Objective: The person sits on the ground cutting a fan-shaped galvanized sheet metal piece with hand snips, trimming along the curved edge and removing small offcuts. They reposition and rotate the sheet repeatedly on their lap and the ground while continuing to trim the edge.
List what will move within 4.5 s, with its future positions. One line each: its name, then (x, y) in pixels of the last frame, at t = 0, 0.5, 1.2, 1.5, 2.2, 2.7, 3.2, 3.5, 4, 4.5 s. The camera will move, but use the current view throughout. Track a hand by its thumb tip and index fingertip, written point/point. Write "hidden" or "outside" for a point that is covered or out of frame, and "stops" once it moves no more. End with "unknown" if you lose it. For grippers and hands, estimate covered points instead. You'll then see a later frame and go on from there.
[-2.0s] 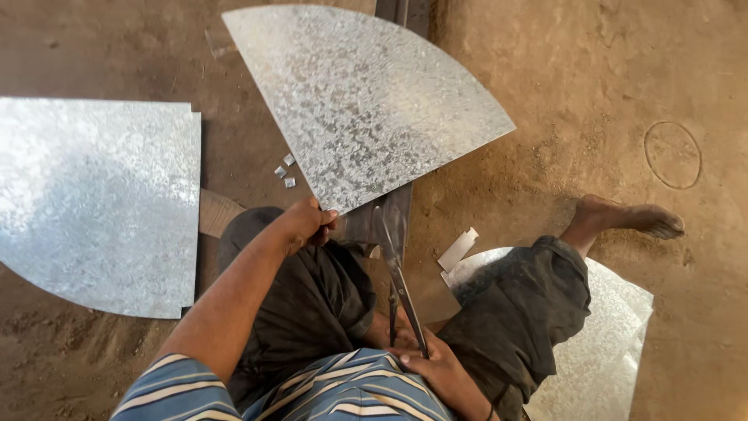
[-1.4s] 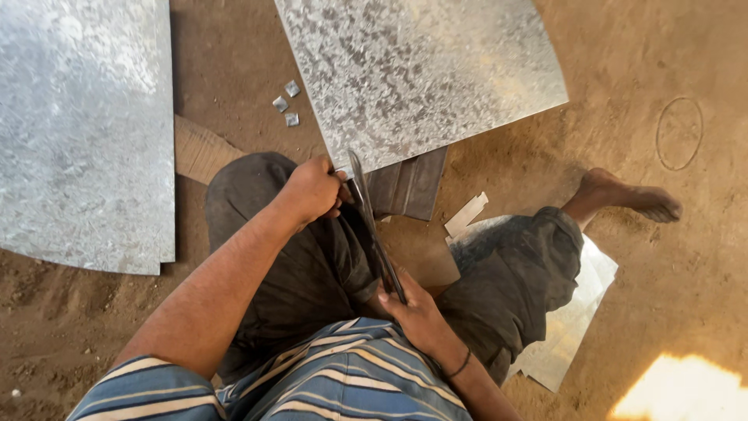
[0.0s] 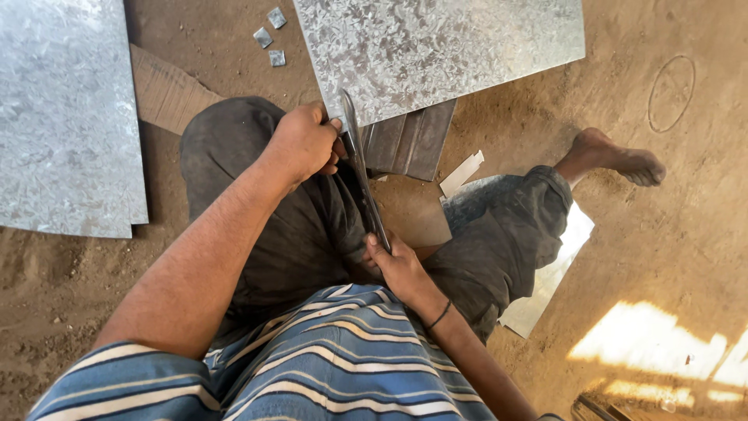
fan-shaped galvanized metal sheet: (427, 29) (426, 34) (422, 10) (423, 15) (426, 10) (435, 18) (429, 6) outside outside (420, 18)
long metal hand snips: (362, 173) (360, 166) (374, 181) (372, 178) (371, 172) (368, 169) (368, 172) (385, 180) (427, 251) (459, 250)
small notched metal strip: (462, 173) (462, 173) (462, 173) (462, 173) (462, 173) (462, 173) (462, 173) (462, 173) (462, 173) (493, 168)
left hand: (338, 119)/(345, 127) (338, 122)/(342, 132) (343, 117)/(345, 128) (342, 119)/(344, 131) (343, 121)/(344, 132) (341, 122)/(344, 136) (347, 111)/(346, 126) (326, 119)/(317, 108) (381, 112)/(367, 104) (327, 23)/(299, 21)
right hand: (370, 235)/(364, 241) (365, 244)/(370, 249) (384, 255)/(379, 247) (381, 246)/(377, 251) (378, 242)/(375, 231) (368, 239)/(375, 239) (366, 234)/(377, 240) (386, 248)/(388, 233) (426, 292)/(414, 287) (488, 156)/(502, 169)

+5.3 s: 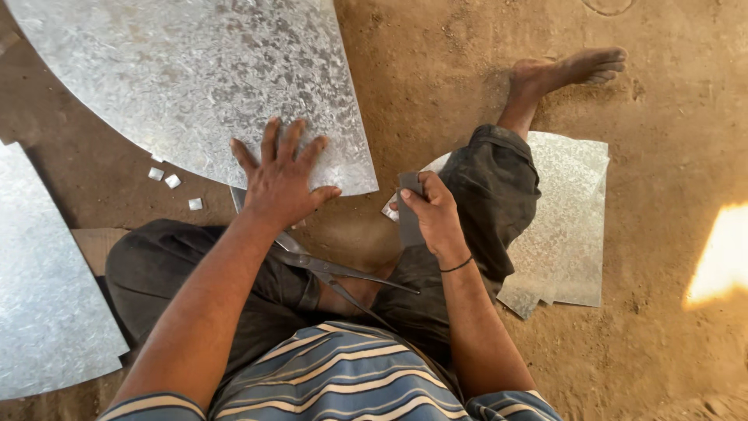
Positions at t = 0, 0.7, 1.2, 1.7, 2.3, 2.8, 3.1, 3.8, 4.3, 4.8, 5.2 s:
fan-shaped galvanized metal sheet: (222, 70) (240, 108) (221, 77) (197, 52) (201, 236) (191, 209) (189, 211) (186, 208) (183, 217) (205, 221) (227, 157)
small notched metal strip: (410, 210) (397, 163) (393, 175) (384, 178) (379, 106) (376, 166) (374, 111) (375, 83) (372, 230) (368, 184) (389, 85)
left hand: (336, 197)/(323, 142) (340, 198)/(327, 138) (339, 191)/(325, 133) (212, 184)/(236, 110) (316, 273)/(314, 236) (309, 208)/(323, 116) (305, 212)/(321, 122) (302, 212)/(318, 121) (307, 206)/(312, 126) (117, 327)/(98, 328) (209, 274)/(153, 252)
right hand: (402, 191)/(402, 182) (375, 149)/(359, 151) (375, 167)/(360, 161) (379, 187)/(364, 165) (356, 101)/(348, 93) (362, 167)/(351, 158) (358, 96)/(341, 96) (349, 74)/(335, 70) (339, 231)/(330, 219) (354, 193)/(342, 184) (363, 75)/(351, 67)

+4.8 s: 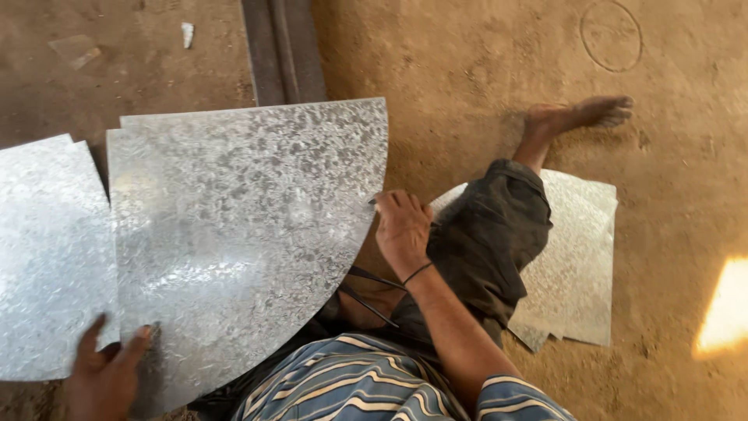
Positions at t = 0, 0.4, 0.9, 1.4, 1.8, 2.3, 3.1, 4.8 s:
fan-shaped galvanized metal sheet: (240, 228) (272, 169) (269, 152) (264, 159) (287, 105) (259, 102) (255, 110) (262, 113)
small notched metal strip: (395, 206) (424, 115) (415, 119) (386, 226) (403, 199) (436, 236) (426, 261) (346, 29)
left hand: (148, 320)/(128, 320) (243, 276)/(194, 250) (336, 229)/(333, 186) (316, 274)/(321, 224) (367, 197)/(357, 155) (369, 167)/(352, 127) (370, 170)/(352, 130) (369, 193)/(353, 151)
right hand: (385, 211)/(376, 202) (404, 107)/(395, 99) (394, 114)/(385, 105) (369, 233)/(368, 223) (400, 200)/(404, 195) (402, 233)/(395, 220) (398, 262)/(393, 253) (344, 30)/(332, 33)

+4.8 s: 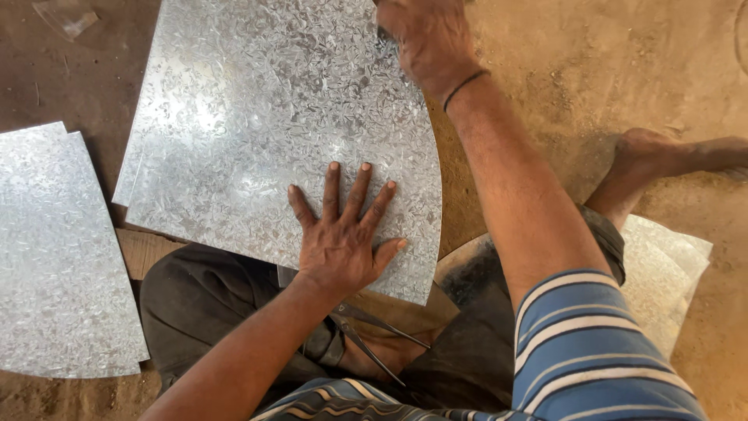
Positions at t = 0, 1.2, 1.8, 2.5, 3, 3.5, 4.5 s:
fan-shaped galvanized metal sheet: (280, 129) (281, 149) (278, 144) (272, 135) (270, 119) (256, 69) (279, 127)
long metal hand snips: (351, 322) (351, 322) (351, 322) (351, 322) (335, 321) (361, 304) (419, 266)
small notched metal strip: (403, 21) (422, 294) (464, 299) (413, 295) (412, 253) stops
left hand: (402, 242)/(390, 184) (395, 212)/(391, 165) (388, 209)/(393, 169) (390, 201)/(394, 159) (411, 214)/(389, 149) (401, 173)/(376, 106) (403, 187)/(382, 121)
right hand: (400, 21)/(383, 25) (436, 262)/(449, 262) (468, 267)/(477, 272) (429, 261)/(439, 262) (376, 321)/(383, 295) unknown

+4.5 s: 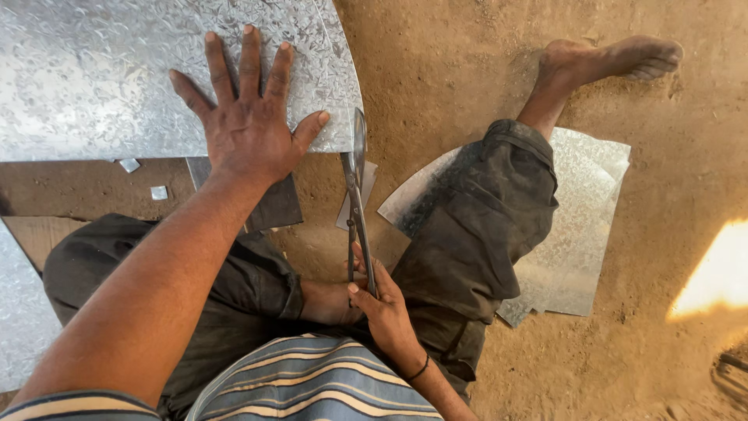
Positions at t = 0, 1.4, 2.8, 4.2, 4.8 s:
fan-shaped galvanized metal sheet: (158, 58) (170, 91) (177, 75) (176, 94) (181, 104)
right hand: (350, 289)/(355, 249) (351, 276)/(360, 241) (350, 260)/(346, 260) (349, 265)/(343, 247) (340, 258)/(347, 261)

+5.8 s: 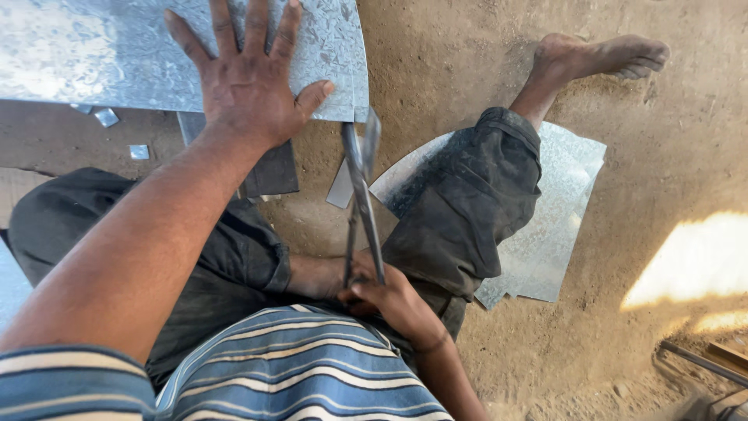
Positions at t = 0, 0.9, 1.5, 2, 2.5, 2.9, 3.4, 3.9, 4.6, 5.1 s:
fan-shaped galvanized metal sheet: (164, 41) outside outside outside (193, 32) (181, 19) (171, 2) outside (175, 11) outside
long metal hand snips: (361, 199) (336, 215) (265, 214) (222, 200) (222, 191) (232, 179) (221, 181) (224, 172) (218, 177) (209, 177)
left hand: (325, 91)/(295, 6) (120, 40)/(101, 33) (168, 120)/(173, 130) (162, 121)/(178, 140) (161, 126)/(179, 142) (157, 125)/(176, 139) (155, 120)/(171, 139) (169, 126)/(184, 143) (158, 127)/(165, 147) (150, 120)/(161, 144)
right hand: (360, 286)/(350, 263) (358, 301)/(359, 278) (304, 302)/(302, 266) (244, 292)/(251, 241) (241, 290)/(250, 242) (248, 257)/(261, 266) (229, 256)/(246, 267) (238, 252)/(249, 252) (228, 255)/(242, 256) (234, 263)/(244, 253)

